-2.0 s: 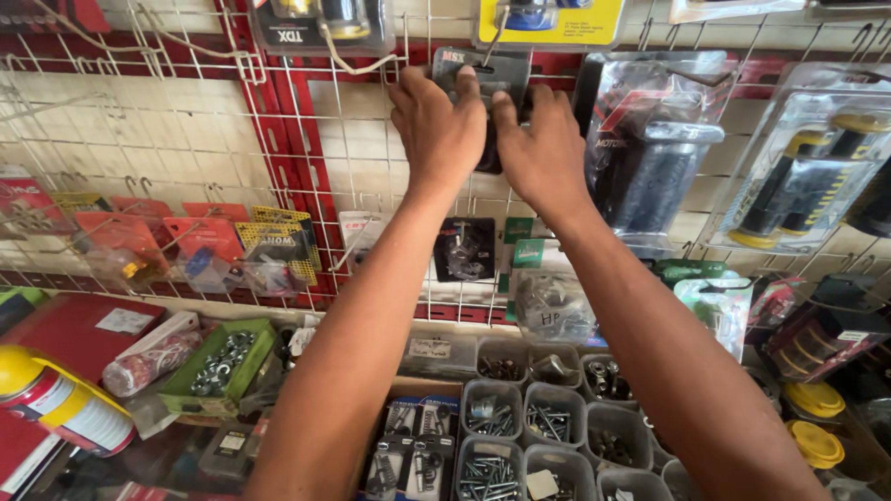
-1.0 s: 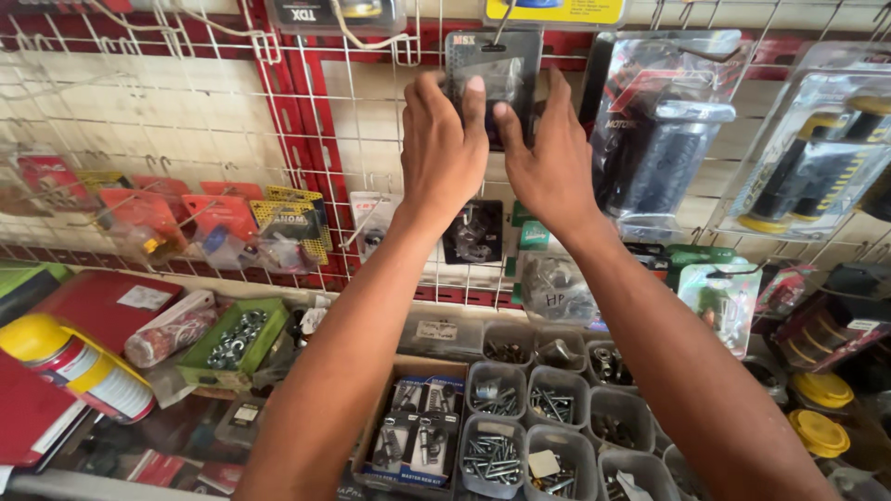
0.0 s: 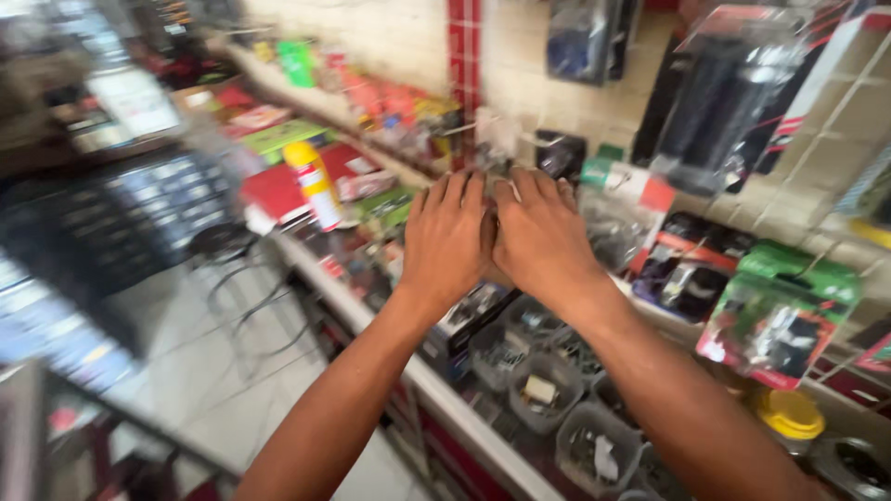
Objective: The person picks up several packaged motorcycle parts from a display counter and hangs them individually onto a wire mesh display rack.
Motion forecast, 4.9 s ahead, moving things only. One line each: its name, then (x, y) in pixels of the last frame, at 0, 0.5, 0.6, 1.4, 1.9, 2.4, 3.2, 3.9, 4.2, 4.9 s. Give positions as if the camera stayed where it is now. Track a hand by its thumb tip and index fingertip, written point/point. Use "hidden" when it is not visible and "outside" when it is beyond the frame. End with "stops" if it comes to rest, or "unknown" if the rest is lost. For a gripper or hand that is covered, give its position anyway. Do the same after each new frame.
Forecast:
left hand: (490, 216)/(480, 172) (407, 374)/(392, 330) (388, 424)/(359, 374) unknown
right hand: (507, 229)/(502, 180) (429, 370)/(407, 324) (410, 412)/(382, 366) unknown

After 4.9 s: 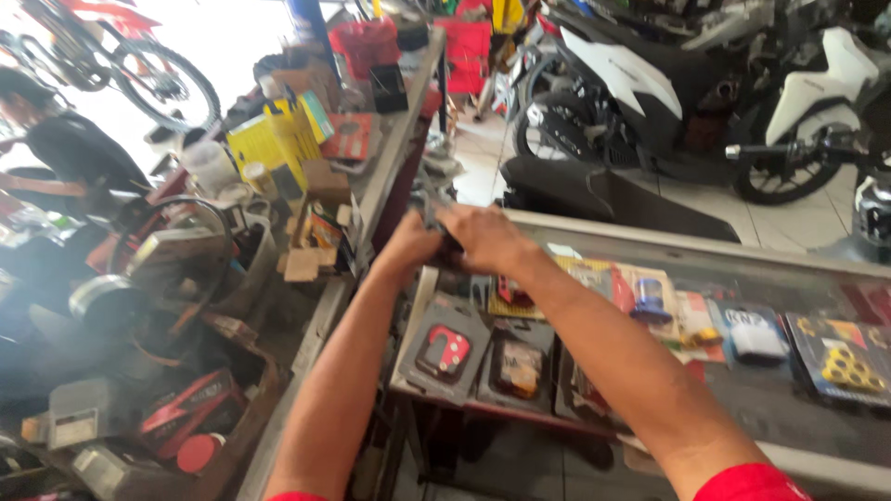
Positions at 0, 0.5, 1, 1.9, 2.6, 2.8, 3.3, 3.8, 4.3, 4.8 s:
grey MSX blister pack with blue part: (443, 237) (637, 163) outside outside outside outside hidden hidden hidden hidden
left hand: (454, 233)/(454, 225) (593, 166)/(572, 130) (857, 334)/(835, 268) outside outside outside unknown
right hand: (441, 258)/(439, 212) (625, 135)/(625, 95) outside outside outside outside unknown

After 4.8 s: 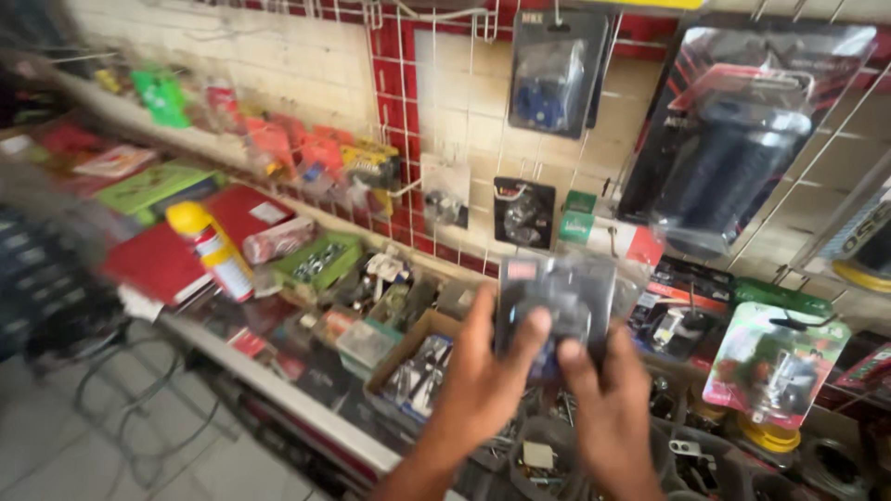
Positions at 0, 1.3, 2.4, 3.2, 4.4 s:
grey MSX blister pack with blue part: (553, 317) (503, 77) (508, 72) (515, 71) (575, 118)
left hand: (541, 317)/(534, 291) (497, 42)/(498, 55) (501, 88)/(479, 60) (505, 110)/(477, 74) (418, 445)/(365, 398)
right hand: (569, 346)/(570, 319) (520, 77)/(535, 74) (511, 118)/(563, 67) (515, 140)/(585, 93) (440, 449)/(404, 380)

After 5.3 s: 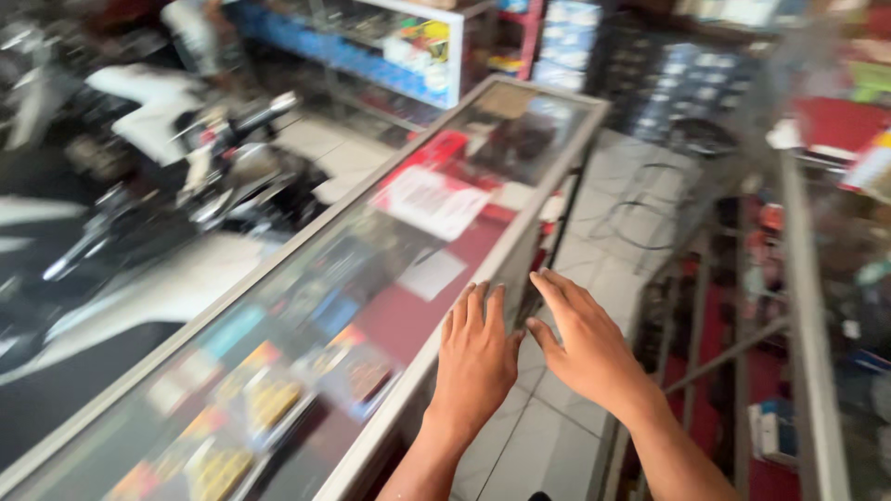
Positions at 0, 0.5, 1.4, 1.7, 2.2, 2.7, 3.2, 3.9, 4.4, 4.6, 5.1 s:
left hand: (518, 336)/(497, 286) (416, 476)/(379, 422) outside unknown
right hand: (532, 324)/(538, 276) (428, 466)/(414, 411) outside unknown

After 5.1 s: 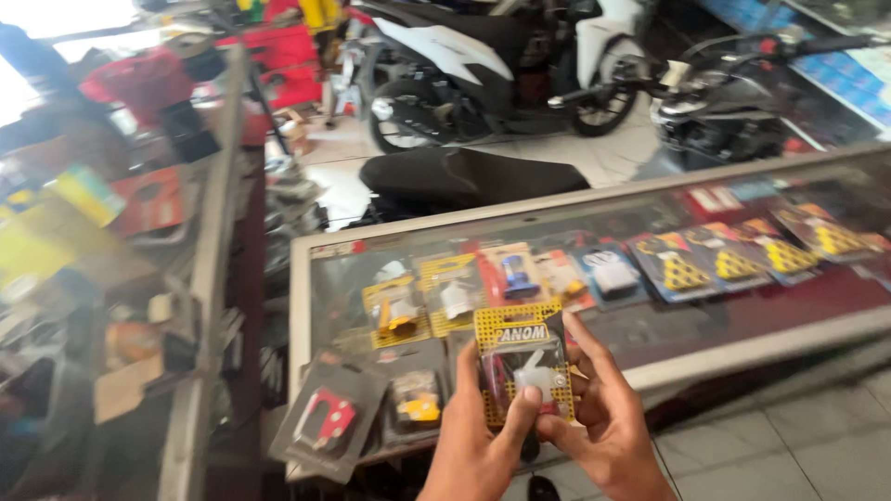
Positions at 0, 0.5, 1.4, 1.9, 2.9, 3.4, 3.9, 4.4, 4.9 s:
yellow PANOM blister pack with red part: (525, 365) (669, 437) outside outside outside outside outside outside hidden
left hand: (531, 382)/(491, 328) (656, 458)/(633, 398) outside outside outside outside outside unknown
right hand: (539, 422)/(568, 317) (666, 487)/(729, 415) outside outside outside outside outside unknown

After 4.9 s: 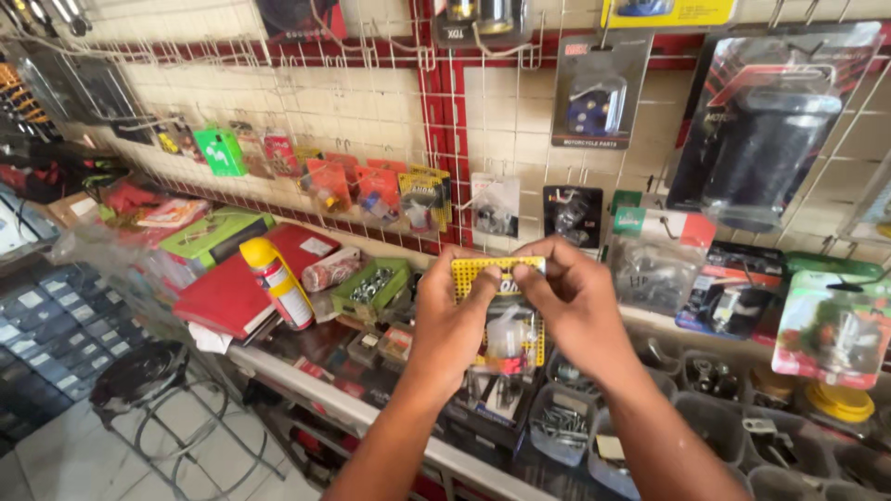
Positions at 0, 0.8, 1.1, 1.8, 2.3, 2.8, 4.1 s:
yellow PANOM blister pack with red part: (501, 315) (473, 123) (452, 78) (459, 90) (471, 95) (469, 88) (492, 85)
TDX handlebar grip package: (480, 22) (480, 22) (480, 22) (480, 22) (480, 22) (468, 14) (445, 34)
left hand: (494, 269)/(489, 272) (463, 77)/(465, 71) (437, 30)/(434, 30) (450, 44)/(453, 43) (471, 58)/(476, 61) (462, 34)/(468, 45) (435, 33)/(442, 58)
right hand: (517, 273)/(513, 270) (488, 75)/(482, 79) (464, 25)/(459, 32) (468, 44)/(468, 49) (464, 79)/(484, 38) (466, 130)/(481, 68) (507, 130)/(506, 72)

